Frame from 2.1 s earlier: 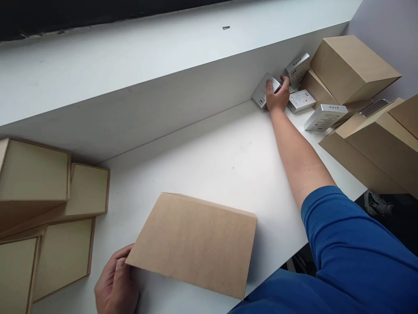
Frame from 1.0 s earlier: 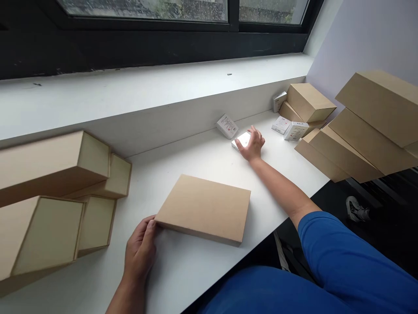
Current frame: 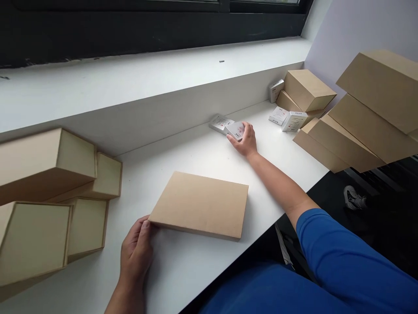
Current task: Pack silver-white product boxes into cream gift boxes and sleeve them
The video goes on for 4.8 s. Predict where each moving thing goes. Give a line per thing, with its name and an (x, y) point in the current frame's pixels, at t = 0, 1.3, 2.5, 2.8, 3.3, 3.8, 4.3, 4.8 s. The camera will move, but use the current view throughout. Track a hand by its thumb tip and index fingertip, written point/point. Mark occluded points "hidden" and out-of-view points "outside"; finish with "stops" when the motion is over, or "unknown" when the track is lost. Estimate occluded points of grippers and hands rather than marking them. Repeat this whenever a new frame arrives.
silver-white product box: (235, 131) (238, 123) (231, 129) (233, 129) (233, 122) (233, 122) (231, 125) (234, 127)
silver-white product box: (220, 124) (220, 124) (220, 124) (218, 132) (218, 135) (194, 146) (190, 143) (184, 143)
left hand: (152, 220)/(155, 221) (191, 144)/(185, 140) (224, 139)/(218, 129) (215, 135)/(206, 129) (221, 145)/(213, 130) (198, 157)/(181, 138) (190, 154)/(183, 136) (178, 149)/(183, 138)
right hand: (229, 137)/(240, 123) (237, 122)/(244, 119) (237, 122)/(227, 123) (241, 120)/(229, 122) (243, 115)/(229, 121) (237, 121)/(228, 121) (239, 124)/(228, 120) (234, 131)/(227, 128)

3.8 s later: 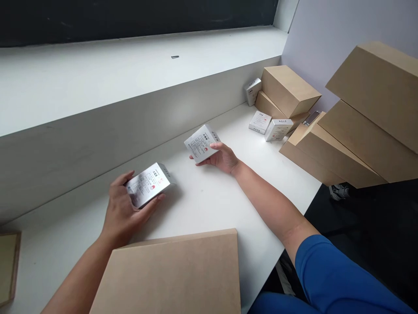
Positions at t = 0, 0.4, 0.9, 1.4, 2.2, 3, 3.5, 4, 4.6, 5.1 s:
cream gift box: (173, 275) (173, 275) (173, 275) (173, 275) (173, 275) (198, 261) (177, 295) outside outside (212, 283)
silver-white product box: (202, 144) (200, 148) (206, 148) (206, 147) (225, 144) (240, 164) (244, 158) (238, 160) (231, 164) (230, 167)
silver-white product box: (148, 185) (139, 188) (122, 195) (115, 210) (96, 253) (87, 291) stops
left hand: (159, 195)/(128, 171) (143, 198)/(127, 172) (116, 200)/(124, 179) (131, 195)/(137, 186) (85, 264)/(86, 252) outside outside unknown
right hand: (207, 145)/(195, 141) (210, 146)/(194, 140) (206, 155)/(196, 150) (203, 154)/(199, 150) (226, 144)/(223, 142) (237, 173)/(240, 167) (243, 163)/(241, 159) (236, 164)/(232, 160) (227, 174)/(229, 166) (227, 177)/(231, 169)

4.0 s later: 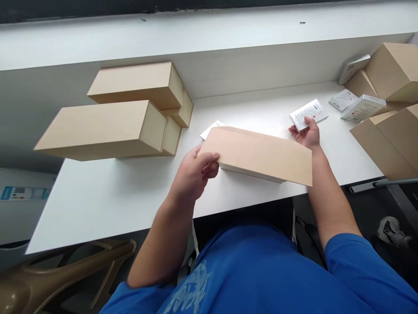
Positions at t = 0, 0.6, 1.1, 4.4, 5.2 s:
cream gift box: (258, 155) (261, 178) (260, 170) (138, 199) (138, 199)
silver-white product box: (308, 115) (304, 112) (303, 113) (294, 118) (292, 119)
cream gift box: (101, 129) (101, 129) (101, 129) (154, 117) (134, 123)
left hand: (224, 152)/(209, 155) (230, 226)/(221, 233) (269, 197)/(265, 149) (117, 131)/(97, 120) (184, 113)/(185, 103)
right hand: (305, 117)/(302, 115) (297, 118)/(299, 116) (298, 118)/(300, 117) (287, 124)/(292, 120) (286, 124)/(289, 121)

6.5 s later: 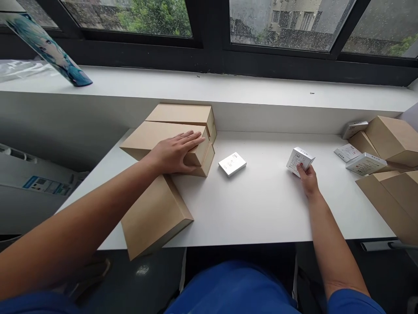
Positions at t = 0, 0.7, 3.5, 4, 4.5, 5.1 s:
cream gift box: (155, 215) (152, 211) hidden (168, 107) stops
silver-white product box: (300, 161) (297, 161) (297, 162) (302, 165) (301, 162) (317, 161)
left hand: (196, 165)/(202, 138) (141, 191)/(142, 189) unknown
right hand: (297, 164)/(297, 162) (295, 164)/(296, 163) (290, 167)/(288, 165) (294, 166)/(294, 164) (300, 163)/(299, 162) (317, 163)/(322, 161)

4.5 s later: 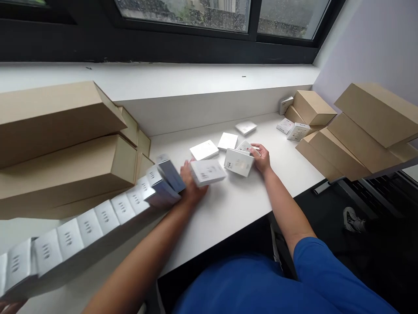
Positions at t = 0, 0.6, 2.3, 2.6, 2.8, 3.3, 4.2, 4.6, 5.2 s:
silver-white product box: (246, 147) (262, 142) (279, 134) stops
row of silver-white product boxes: (85, 231) (82, 239) (82, 239) (82, 239) (128, 216) (192, 184) (227, 149) stops
cream gift box: (380, 113) (380, 113) hidden hidden (268, 197) (254, 211) (247, 204) (236, 201) (210, 224)
silver-white product box: hidden hidden hidden hidden hidden hidden (172, 167) (177, 184) (166, 191)
left hand: (211, 177)/(203, 163) (208, 187)/(205, 166) (218, 204)/(223, 194) unknown
right hand: (250, 148)/(251, 147) (265, 143)/(269, 140) unknown

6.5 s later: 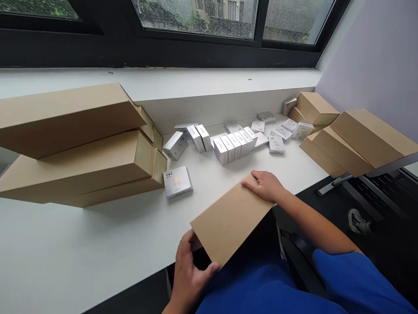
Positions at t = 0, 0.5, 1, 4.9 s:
cream gift box: (232, 220) (226, 222) (244, 208) (246, 194)
silver-white product box: (178, 182) (178, 182) (178, 182) (191, 164)
left hand: (215, 259)/(198, 229) (225, 284)/(193, 224) (213, 240)/(213, 228) (203, 174)/(171, 160)
right hand: (241, 182)/(257, 184) (237, 190)/(240, 182) (288, 177)/(285, 171) unknown

